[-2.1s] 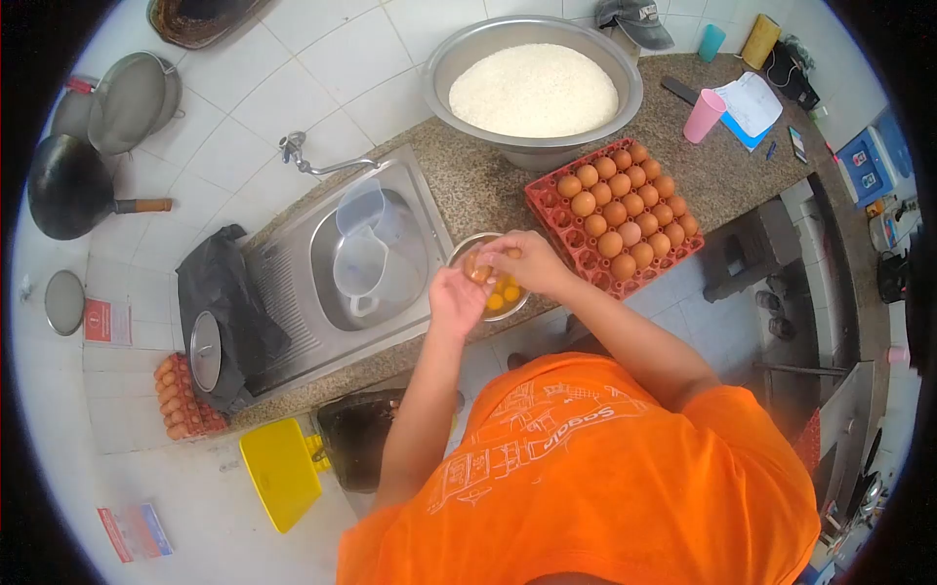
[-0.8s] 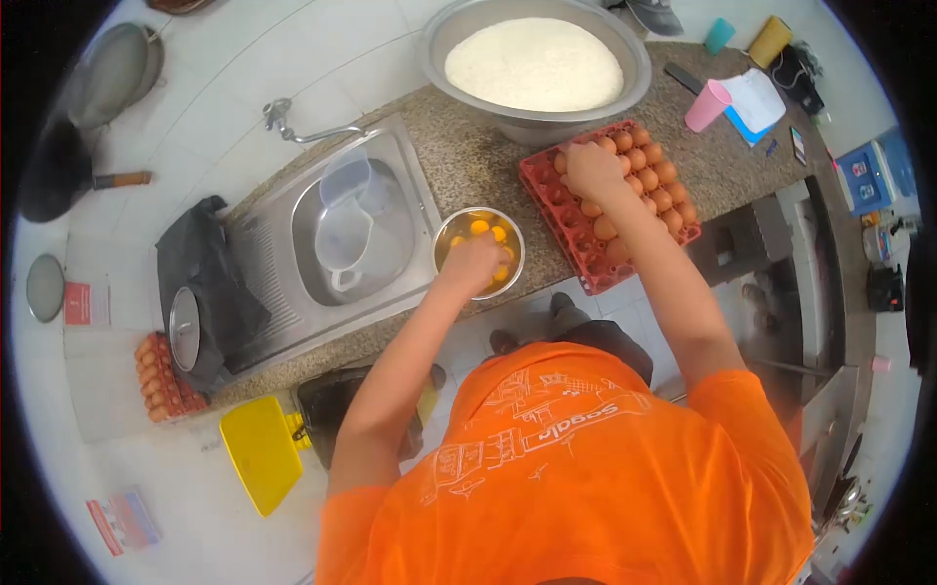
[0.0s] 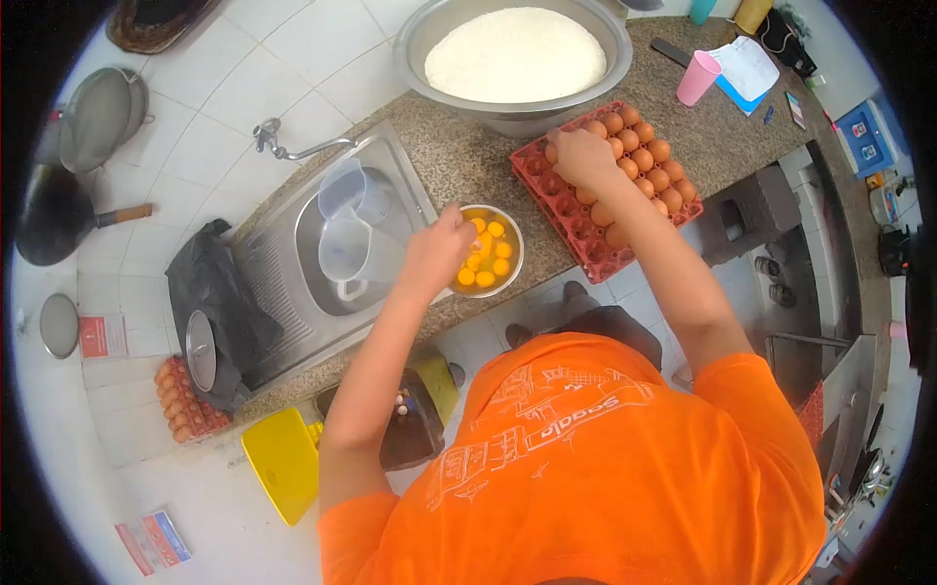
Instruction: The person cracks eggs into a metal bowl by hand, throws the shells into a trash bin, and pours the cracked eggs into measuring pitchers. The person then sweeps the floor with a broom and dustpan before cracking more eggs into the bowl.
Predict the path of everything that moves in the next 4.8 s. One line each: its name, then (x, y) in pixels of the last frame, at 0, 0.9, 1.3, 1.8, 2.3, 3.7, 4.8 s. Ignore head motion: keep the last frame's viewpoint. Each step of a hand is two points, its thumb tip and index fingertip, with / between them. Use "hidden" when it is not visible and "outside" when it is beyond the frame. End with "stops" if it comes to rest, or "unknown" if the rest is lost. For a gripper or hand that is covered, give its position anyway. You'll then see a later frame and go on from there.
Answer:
brown egg: hidden (361, 356) (447, 270) (457, 248) (469, 246) (465, 246) hidden
brown egg: (555, 152) (534, 163) (484, 245) (485, 237) (487, 245) (482, 247) hidden
left hand: (470, 241)/(467, 242) (370, 349)/(349, 339) (430, 255)/(449, 242) (466, 258)/(461, 228) (474, 260)/(473, 219) (474, 260)/(485, 217) (335, 407)/(336, 407)
right hand: (564, 152)/(559, 150) (532, 171)/(536, 149) (481, 266)/(470, 231) (488, 236)/(479, 219) (477, 257)/(467, 230) (487, 252)/(480, 232) (559, 170)/(571, 151)

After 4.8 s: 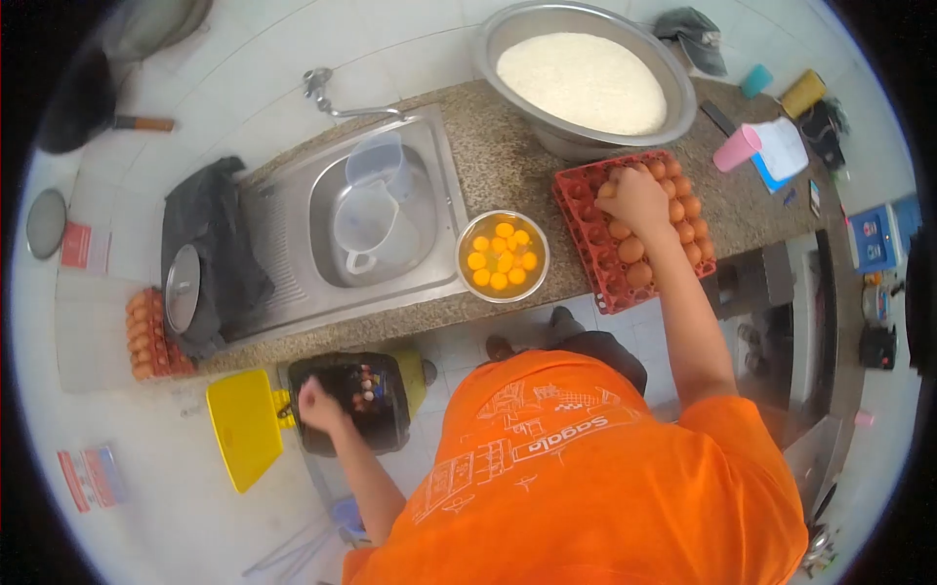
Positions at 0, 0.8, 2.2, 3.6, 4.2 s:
brown egg: hidden (491, 250) (486, 251) (465, 247) hidden
brown egg: (608, 192) (516, 244) (507, 251) (502, 227) (311, 395)
left hand: (314, 379)/(315, 381) (483, 240)/(496, 231) (506, 260)/(499, 244) (490, 257)/(492, 218) (315, 426)/(318, 425)
right hand: (603, 201)/(619, 186) (518, 255)/(514, 227) (511, 263)/(509, 241) (516, 245)/(515, 220) (529, 272)/(526, 259)

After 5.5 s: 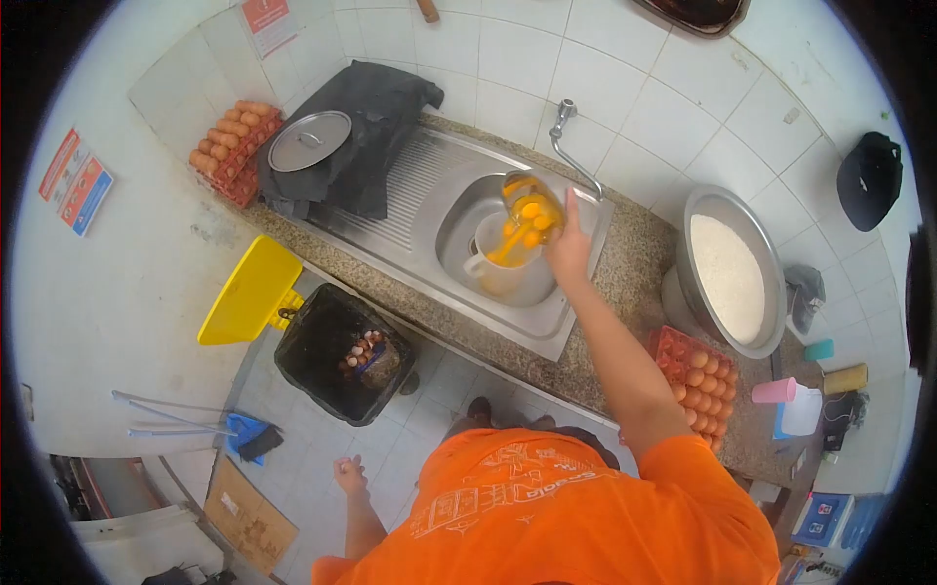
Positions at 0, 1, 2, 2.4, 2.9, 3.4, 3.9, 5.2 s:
small metal bowl: (533, 209) (602, 339) stops
brown egg: (348, 469) (557, 355) (622, 340) (613, 321) (615, 333) hidden hidden (613, 354)
brown egg: hidden hidden (685, 354) (632, 333) (634, 347) (617, 343) (623, 334) hidden
brown egg: (674, 413) (674, 413) (674, 413) (674, 413) (674, 413) (674, 413) (674, 413) (671, 359)
left hand: (356, 456)/(347, 458) (560, 349)/(562, 339) (619, 313)/(629, 328) (620, 320)/(619, 314) (612, 346)/(625, 324) (601, 345)/(629, 325) (607, 342)/(639, 320) (623, 345)/(628, 344)
right hand: (562, 229)/(573, 189) (674, 381)/(687, 382) (675, 362)/(696, 345) (641, 333)/(637, 325) (623, 350)/(633, 327) (625, 352)/(635, 337) (631, 345)/(640, 331) (661, 369)/(677, 348)

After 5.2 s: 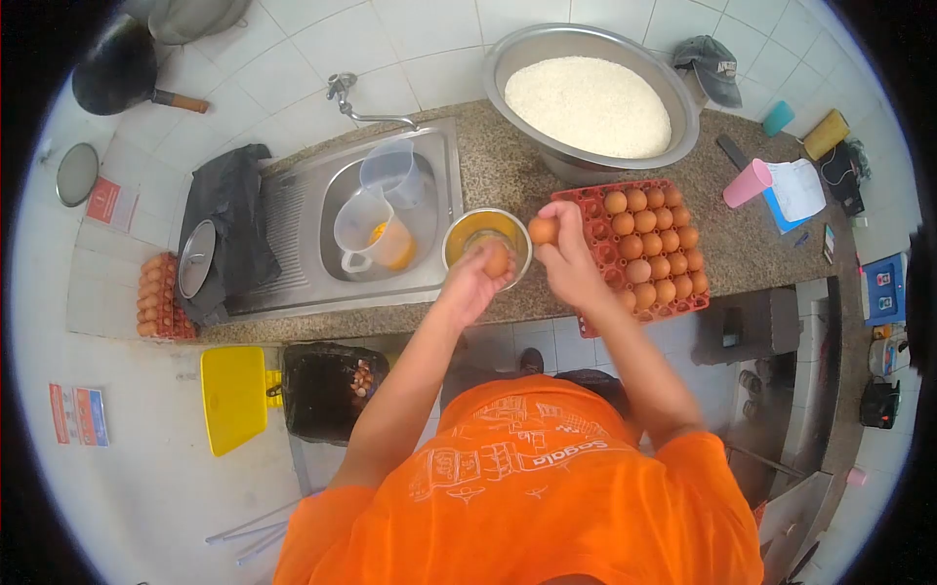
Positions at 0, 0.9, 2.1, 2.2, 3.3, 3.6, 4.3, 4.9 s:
brown egg: (543, 230) (496, 253) hidden hidden hidden hidden hidden hidden
brown egg: (624, 300) (624, 300) (551, 303) (522, 302) (492, 244) (495, 244) (345, 353) hidden
brown egg: hidden hidden hidden hidden (469, 247) (468, 249) (325, 336) (423, 279)
left hand: (496, 246)/(508, 240) (486, 263)/(492, 224) (479, 315)/(479, 282) (513, 310)/(517, 274) (488, 253)/(484, 235) (485, 256)/(483, 237) (320, 343)/(329, 326) (398, 270)/(420, 259)
right hand: (534, 248)/(536, 215) (490, 258)/(485, 233) (567, 303)/(553, 293) (543, 310)/(522, 292) (495, 252)/(493, 235) (502, 251)/(495, 230) (593, 206)/(612, 184) (601, 210)/(612, 191)

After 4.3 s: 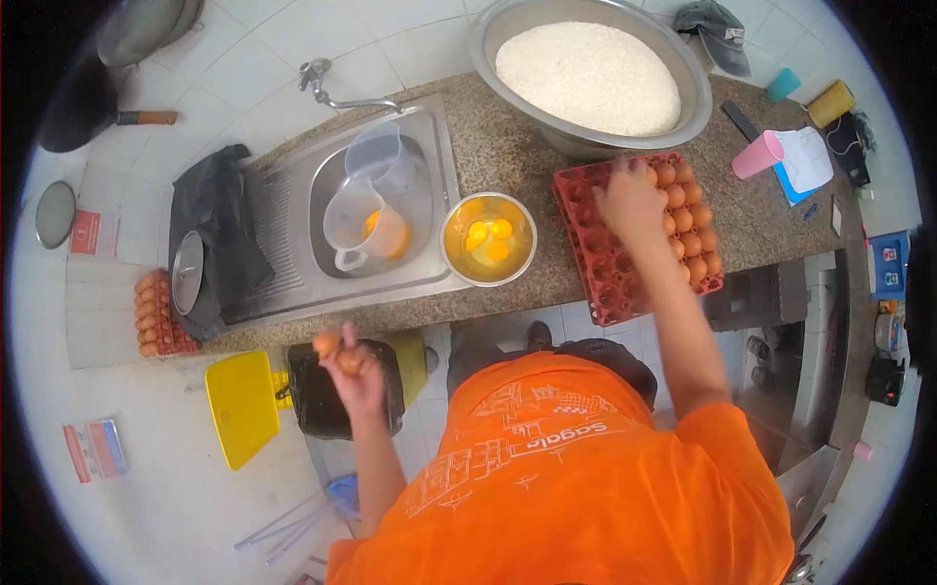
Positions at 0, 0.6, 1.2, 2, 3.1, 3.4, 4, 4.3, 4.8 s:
brown egg: (326, 345) (423, 281) (469, 247) (461, 234) (455, 269) (456, 268) (457, 267) (465, 248) (477, 240)
brown egg: (619, 183) (614, 184) (495, 235) (483, 231) (449, 241) (312, 371) hidden hidden hidden
brown egg: (634, 204) (634, 204) (634, 204) (634, 204) (634, 204) (586, 216) (471, 251) (508, 255) (496, 248)
left hand: (322, 354)/(329, 334) (395, 274)/(417, 258) (492, 250)/(487, 218) (477, 240)/(476, 221) (459, 237)/(459, 233) (299, 393)/(320, 386) (430, 250)/(454, 238) (474, 250)/(469, 232) (486, 247)/(493, 229)
right hand: (601, 188)/(621, 163) (610, 191)/(621, 170) (503, 232)/(501, 215) (499, 240)/(490, 216) (508, 236)/(502, 206) (635, 200)/(638, 191) (475, 263)/(484, 239) (499, 238)/(497, 227) (488, 251)/(477, 225)

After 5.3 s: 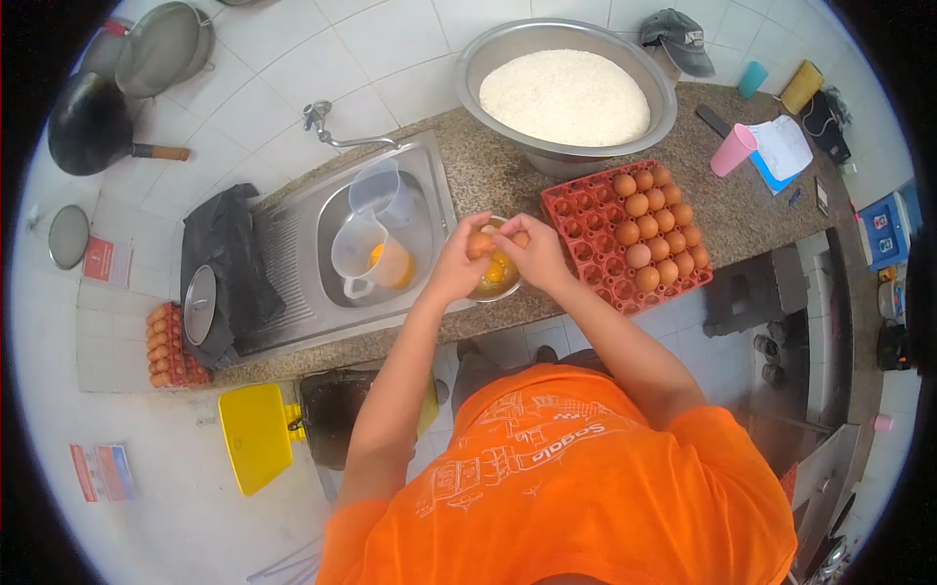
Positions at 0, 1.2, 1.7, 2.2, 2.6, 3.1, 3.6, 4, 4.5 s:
brown egg: (479, 244) (479, 264) (483, 258) (480, 252) (478, 249) (487, 243) hidden hidden hidden
brown egg: (627, 233) (509, 258) (512, 254) (496, 255) (493, 251) (516, 247) (349, 405) hidden hidden
pale brown egg: (638, 256) (638, 256) (638, 256) (638, 256) (638, 256) (638, 256) (607, 263) (574, 270) (483, 251)
left hand: (481, 257)/(490, 221) (470, 251)/(482, 243) (494, 265)/(485, 234) (493, 265)/(501, 233) (490, 266)/(507, 232) (493, 262)/(505, 228) (331, 395)/(336, 392) (503, 287)/(501, 260) (450, 242)/(477, 230)
right hand: (499, 243)/(498, 227) (511, 266)/(507, 241) (500, 264)/(488, 238) (496, 265)/(489, 245) (502, 258)/(496, 241) (506, 246)/(508, 233) (634, 264)/(647, 251) (583, 276)/(578, 260) (490, 266)/(487, 228)

